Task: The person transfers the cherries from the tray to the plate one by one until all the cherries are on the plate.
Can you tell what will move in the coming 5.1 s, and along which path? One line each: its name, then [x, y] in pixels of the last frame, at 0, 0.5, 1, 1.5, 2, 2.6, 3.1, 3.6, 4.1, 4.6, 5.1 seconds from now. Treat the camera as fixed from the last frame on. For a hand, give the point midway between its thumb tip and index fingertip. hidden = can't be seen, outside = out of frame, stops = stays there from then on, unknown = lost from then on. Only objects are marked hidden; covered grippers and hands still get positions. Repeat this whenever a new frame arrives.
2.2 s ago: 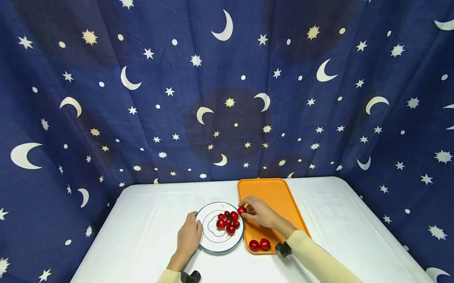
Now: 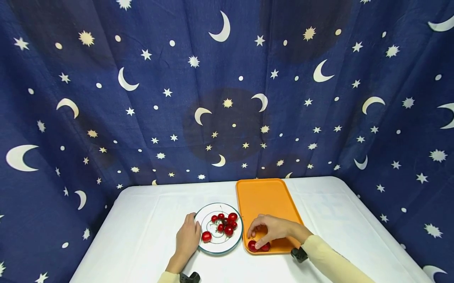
red cherry: [253, 246] [253, 233] [252, 223] [251, 221] [248, 214] [244, 212] [239, 210] [234, 213] [230, 215] stops
red cherry: [265, 246] [265, 234] [265, 222] hidden hidden hidden hidden hidden hidden [264, 214] [266, 215]
right hand: [260, 243] [260, 234] [259, 225] [258, 223] [254, 215] [250, 213] [245, 211] [240, 214] [245, 208] [260, 212] [266, 216]

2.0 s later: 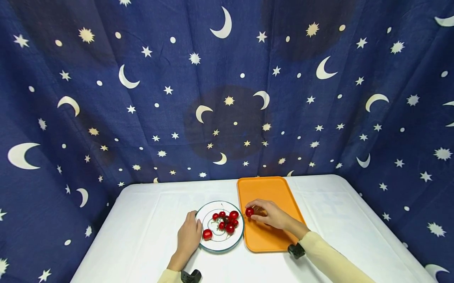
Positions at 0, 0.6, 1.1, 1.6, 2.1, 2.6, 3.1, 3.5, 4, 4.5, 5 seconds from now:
red cherry: [250, 212] [245, 210] [240, 208] [235, 211] [231, 213] stops
red cherry: hidden hidden hidden hidden hidden [265, 212] [267, 214] [266, 210] [264, 207] [258, 203] [248, 204]
right hand: [255, 214] [251, 211] [247, 209] [242, 212] [246, 206] [262, 211] [267, 214] [267, 212] [265, 209] [260, 205] [252, 206]

